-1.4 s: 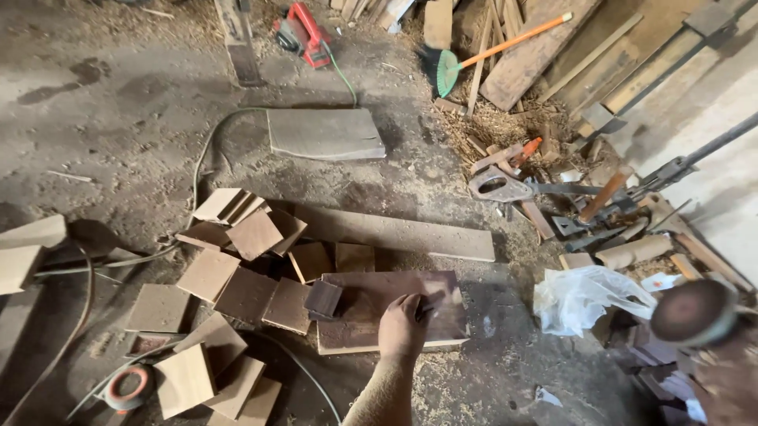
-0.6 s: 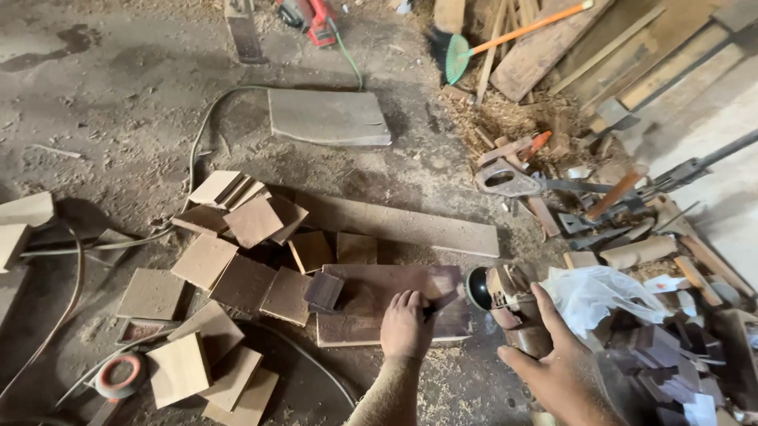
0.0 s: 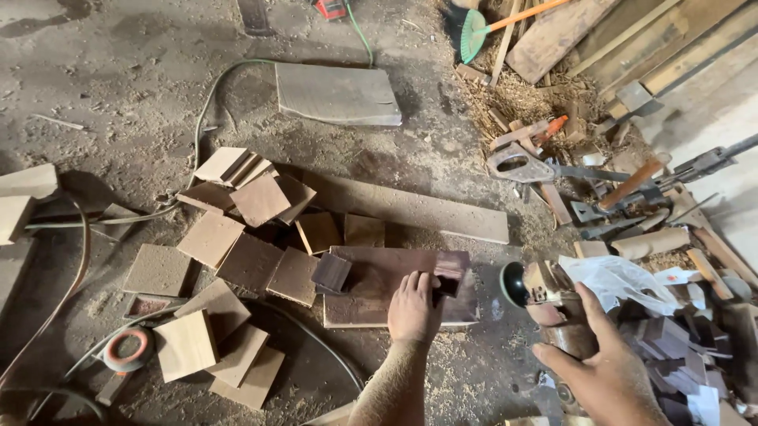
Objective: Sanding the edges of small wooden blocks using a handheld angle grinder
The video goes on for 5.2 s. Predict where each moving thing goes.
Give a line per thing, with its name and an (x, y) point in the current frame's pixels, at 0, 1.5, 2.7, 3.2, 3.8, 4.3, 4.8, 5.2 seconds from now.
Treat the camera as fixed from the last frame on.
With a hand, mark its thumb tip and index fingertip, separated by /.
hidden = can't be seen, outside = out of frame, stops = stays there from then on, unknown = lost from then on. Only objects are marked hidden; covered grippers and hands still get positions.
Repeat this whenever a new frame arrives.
handheld angle grinder: (557, 314) (491, 299) (493, 297) (540, 290) (512, 299) (501, 304) (496, 303) (526, 297)
small dark wooden block: (445, 284) (443, 290) (444, 288) (452, 282) (452, 292) (450, 292) (448, 291) (459, 292)
left hand: (445, 289)/(432, 286) (451, 288)/(441, 287) (449, 289)/(441, 284) (448, 288)/(440, 287) (454, 293)/(448, 288) (456, 292)/(447, 289) (457, 290)/(446, 293) (459, 294)/(453, 288)
right hand: (542, 356)/(581, 286) (484, 338)/(501, 276) (482, 330)/(505, 265) (521, 321)/(563, 260) (498, 332)/(530, 272) (490, 341)/(509, 278) (487, 339)/(509, 276) (510, 326)/(542, 269)

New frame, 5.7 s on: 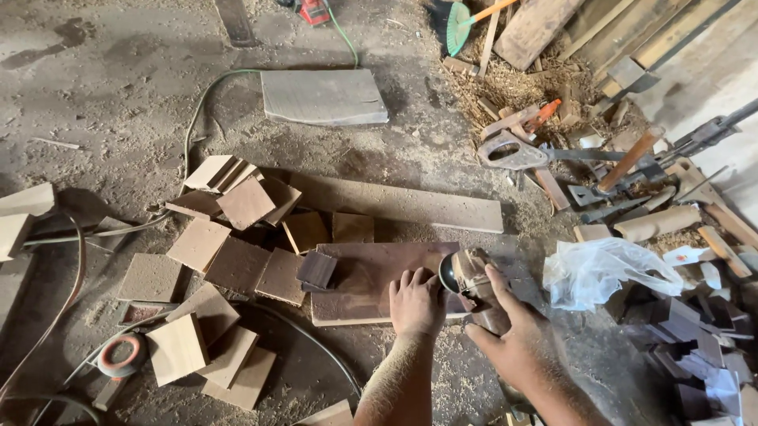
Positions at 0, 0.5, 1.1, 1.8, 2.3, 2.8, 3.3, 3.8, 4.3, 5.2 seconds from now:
handheld angle grinder: (482, 295) (529, 285) (494, 296) (483, 292) (482, 297) (487, 296) (529, 287) (500, 293) (483, 297) (500, 292)
right hand: (473, 328)/(493, 265) (509, 317)/(549, 259) (482, 332)/(507, 269) (473, 326)/(498, 264) (473, 333)/(493, 269) (476, 329)/(501, 267) (507, 316)/(551, 259) (486, 328)/(516, 266) (473, 333)/(496, 270) (485, 322)/(520, 264)

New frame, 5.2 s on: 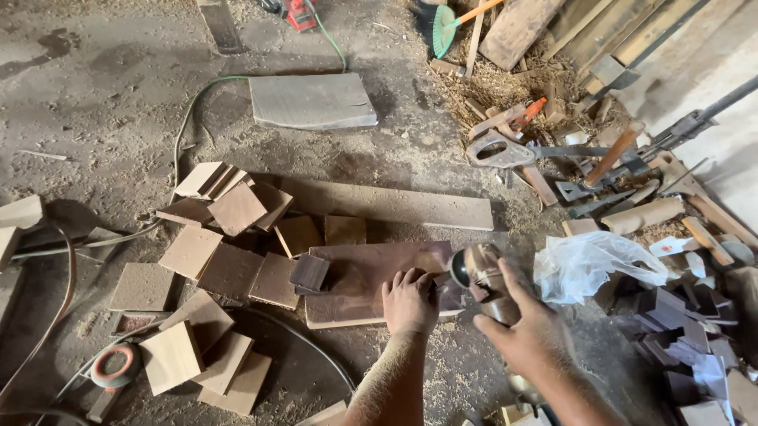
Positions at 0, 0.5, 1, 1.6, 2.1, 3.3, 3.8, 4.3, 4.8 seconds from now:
handheld angle grinder: (491, 288) (483, 288) (518, 299) (482, 289) (462, 287) (452, 282) (491, 300) (499, 307) (500, 307)
left hand: (440, 284)/(435, 278) (441, 285)/(434, 280) (453, 279)/(431, 286) (433, 310)/(424, 283) (434, 329)/(420, 288) (432, 334)/(422, 288) (438, 321)/(425, 287) (430, 281)/(418, 251) (413, 277)/(404, 275)
right hand: (477, 318)/(510, 260) (469, 318)/(498, 261) (496, 325)/(541, 274) (464, 316)/(505, 269) (447, 312)/(482, 262) (440, 305)/(469, 256) (472, 325)/(512, 276) (478, 336)/(518, 283) (481, 332)/(525, 284)

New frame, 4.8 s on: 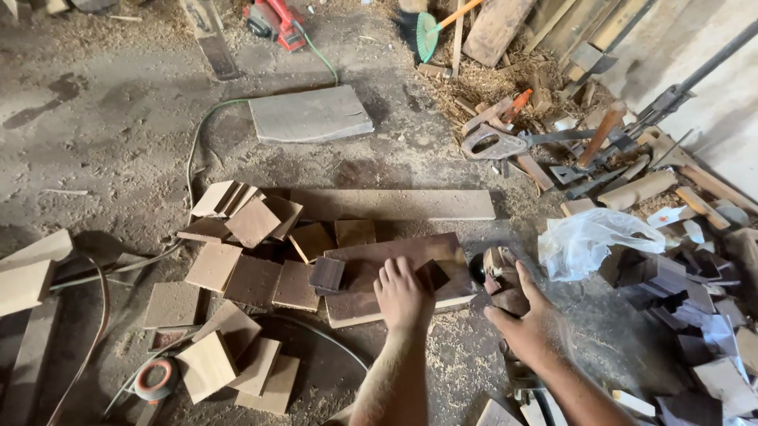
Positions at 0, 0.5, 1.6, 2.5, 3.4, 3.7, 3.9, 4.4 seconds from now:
handheld angle grinder: (505, 286) (491, 282) (465, 271) (466, 270) (522, 279) (508, 277) (493, 275) (463, 270)
small dark wooden block: (431, 277) (442, 269) (436, 271) (437, 269) (444, 251) (436, 275) (435, 275) (431, 270)
left hand: (419, 268)/(411, 267) (451, 301)/(447, 280) (452, 322)/(438, 279) (452, 323)/(437, 280) (444, 258)/(449, 255) (445, 283)/(446, 266) (438, 300)/(434, 283) (444, 313)/(433, 279)
right hand: (489, 312)/(527, 262) (477, 308)/(508, 258) (455, 295)/(480, 244) (456, 296)/(478, 244) (505, 307)/(540, 258) (491, 301)/(533, 257) (478, 298)/(514, 252) (452, 293)/(480, 244)

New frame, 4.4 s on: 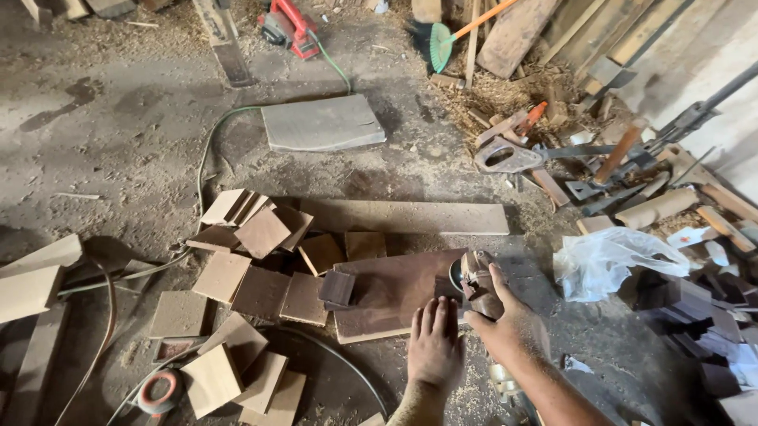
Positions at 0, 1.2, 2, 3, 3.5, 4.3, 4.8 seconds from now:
handheld angle grinder: (482, 291) (476, 294) (464, 293) (472, 292) (501, 290) (513, 300) (494, 286)
left hand: (461, 334)/(450, 299) (457, 341)/(450, 303) (456, 347)/(448, 310) (460, 354)/(448, 306) (460, 350)/(447, 305) (441, 306)/(432, 286) (468, 328)/(446, 288)
right hand: (470, 315)/(500, 265) (466, 320)/(490, 266) (456, 319)/(476, 264) (464, 321)/(484, 265) (487, 312)/(518, 263) (498, 327)/(532, 276) (482, 315)/(511, 261)

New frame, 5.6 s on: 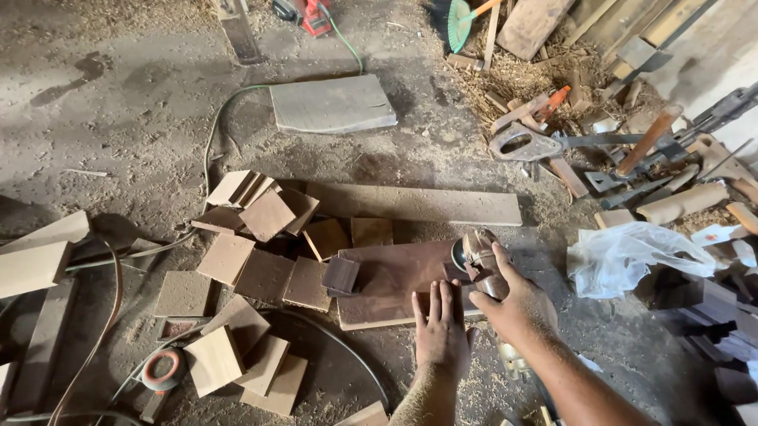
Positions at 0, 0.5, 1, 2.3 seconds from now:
handheld angle grinder: (484, 270) (472, 273) (476, 271) (488, 248)
right hand: (476, 299)/(499, 243) (464, 300)/(485, 244) (469, 302)/(487, 245) (472, 273)/(506, 229)

